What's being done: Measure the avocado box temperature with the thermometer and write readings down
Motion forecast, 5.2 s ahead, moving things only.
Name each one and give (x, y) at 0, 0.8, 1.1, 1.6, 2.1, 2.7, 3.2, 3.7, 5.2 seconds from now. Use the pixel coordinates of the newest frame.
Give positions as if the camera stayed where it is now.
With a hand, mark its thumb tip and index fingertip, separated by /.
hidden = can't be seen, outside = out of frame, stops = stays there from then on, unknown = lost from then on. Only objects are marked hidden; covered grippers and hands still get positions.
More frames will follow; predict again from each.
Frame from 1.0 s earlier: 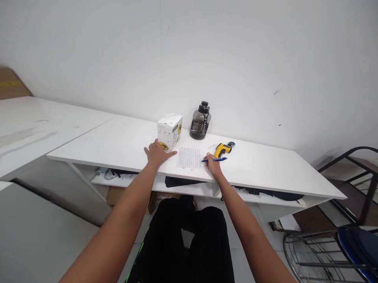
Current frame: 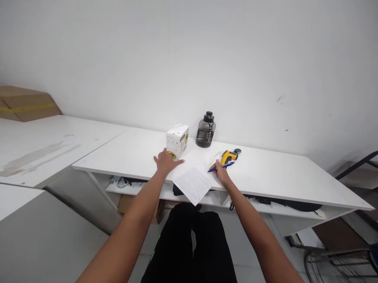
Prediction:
yellow infrared thermometer: (229, 156) (229, 156) (229, 156) (229, 156) (229, 156) (229, 155) (224, 148) (196, 144) (211, 149)
blue pen: (221, 167) (222, 167) (222, 169) (220, 168) (200, 155) (201, 151) stops
sheet of paper with writing: (196, 180) (197, 172) (198, 172) (195, 176) stops
left hand: (183, 160)/(166, 149) (183, 161)/(169, 151) (183, 162)/(169, 150) (182, 162)/(169, 151) (181, 157)/(169, 152) (173, 152)/(164, 154) (172, 150)/(167, 155) stops
right hand: (217, 159)/(211, 170) (215, 158)/(212, 165) (213, 160)/(211, 167) (211, 161)/(208, 166) (207, 163)/(206, 158) (220, 160)/(229, 158) (219, 151)/(221, 154) (197, 153)/(198, 151) (203, 153)/(207, 153)

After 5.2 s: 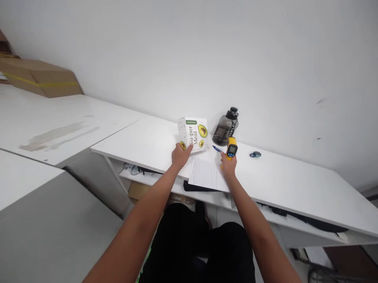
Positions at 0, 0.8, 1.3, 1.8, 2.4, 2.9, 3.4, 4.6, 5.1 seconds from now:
yellow infrared thermometer: (232, 149) (231, 148) (230, 147) (231, 148) (232, 148) (232, 148) hidden (263, 155) (263, 156)
sheet of paper with writing: (209, 174) (209, 174) (209, 174) (209, 174) (209, 174) (209, 174) (209, 174) (221, 180) (218, 181)
left hand: (191, 145)/(184, 148) (194, 153)/(183, 147) (191, 149)/(179, 139) (191, 149)/(179, 138) (191, 149)/(179, 138) (191, 149)/(180, 139) (191, 149)/(180, 139) (191, 150)/(181, 141) (192, 150)/(182, 142)
right hand: (221, 152)/(225, 153) (221, 150)/(224, 150) (221, 150)/(223, 150) (227, 150)/(232, 145) stops

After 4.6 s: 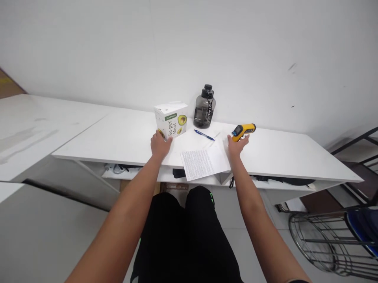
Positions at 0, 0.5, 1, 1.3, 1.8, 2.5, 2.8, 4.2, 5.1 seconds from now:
blue pen: (204, 135) (201, 135) (212, 132) (213, 132) (218, 144) (215, 138) (215, 137) (212, 139) (216, 139)
sheet of paper with writing: (205, 162) (201, 163) (203, 165) (195, 159) stops
left hand: (171, 138)/(160, 131) (173, 139)/(161, 132) (182, 142)/(158, 127) stops
right hand: (230, 136)/(248, 135) (210, 136)/(210, 134) (206, 143)/(207, 145) (203, 139)/(206, 141) (205, 142)/(205, 143) (202, 140)/(207, 145) (204, 141)/(208, 146) (204, 143)/(208, 147) (204, 136)/(205, 143)

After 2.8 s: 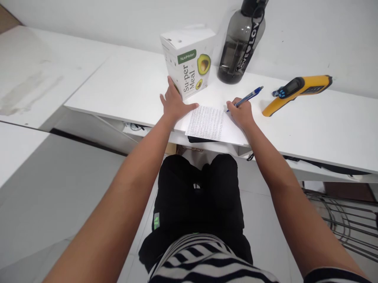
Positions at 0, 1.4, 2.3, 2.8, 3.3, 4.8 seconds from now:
white avocado Super Meal box: (189, 63) (189, 63) (189, 63) (189, 62) (185, 64) (176, 67)
blue pen: (246, 98) (242, 101) (249, 101) (230, 108) (220, 99) (231, 104)
left hand: (196, 105)/(171, 75) (197, 107)/(170, 75) (196, 105)/(169, 74) (193, 101)/(166, 75) (187, 99)/(174, 90) (181, 86)/(167, 87)
right hand: (227, 103)/(232, 110) (227, 105)/(232, 113) (230, 95)/(228, 107) (233, 104)/(232, 94) (234, 104)/(236, 92) (267, 106)/(293, 95)

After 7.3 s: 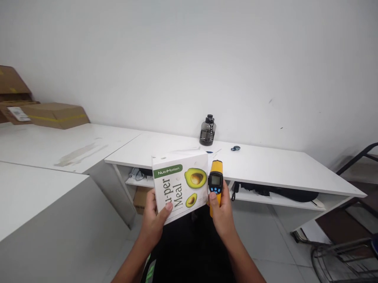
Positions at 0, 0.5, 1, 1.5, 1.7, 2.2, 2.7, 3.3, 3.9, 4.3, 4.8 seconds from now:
white avocado Super Meal box: (181, 186) (191, 183) (189, 184) (183, 146) (182, 139) stops
yellow infrared thermometer: hidden (223, 181) (221, 185) (231, 171) (234, 168) (230, 151) (227, 152) (228, 156) stops
blue pen: (209, 152) (209, 152) (209, 152) (209, 152) (209, 152) (209, 152) (209, 152) (202, 146) (213, 153) stops
left hand: (171, 200)/(163, 190) (177, 196)/(174, 184) (175, 196)/(173, 184) unknown

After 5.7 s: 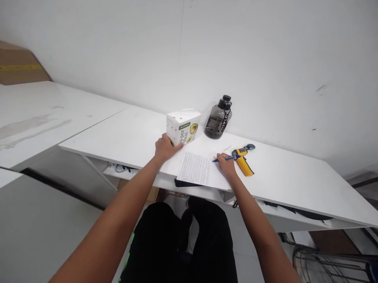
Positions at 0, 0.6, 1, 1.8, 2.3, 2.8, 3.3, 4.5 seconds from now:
white avocado Super Meal box: (183, 129) (183, 129) (183, 129) (183, 129) (183, 129) (181, 130) (192, 254) (174, 257)
yellow infrared thermometer: (242, 160) (242, 160) (242, 160) (242, 160) (239, 156) (241, 155) (232, 274) (258, 275)
blue pen: (226, 159) (227, 158) (228, 158) (205, 161) stops
left hand: (183, 144)/(170, 137) (183, 144)/(170, 137) (183, 145)/(170, 137) (181, 143)/(170, 138) (181, 143)/(169, 138) (180, 145)/(167, 139) (168, 259)/(156, 226) (167, 263)/(140, 235)
right hand: (218, 154)/(218, 161) (218, 154)/(220, 161) (221, 152)/(220, 160) (217, 158)/(211, 152) (233, 159)/(241, 158) (235, 165)/(240, 158) outside outside/(240, 282)

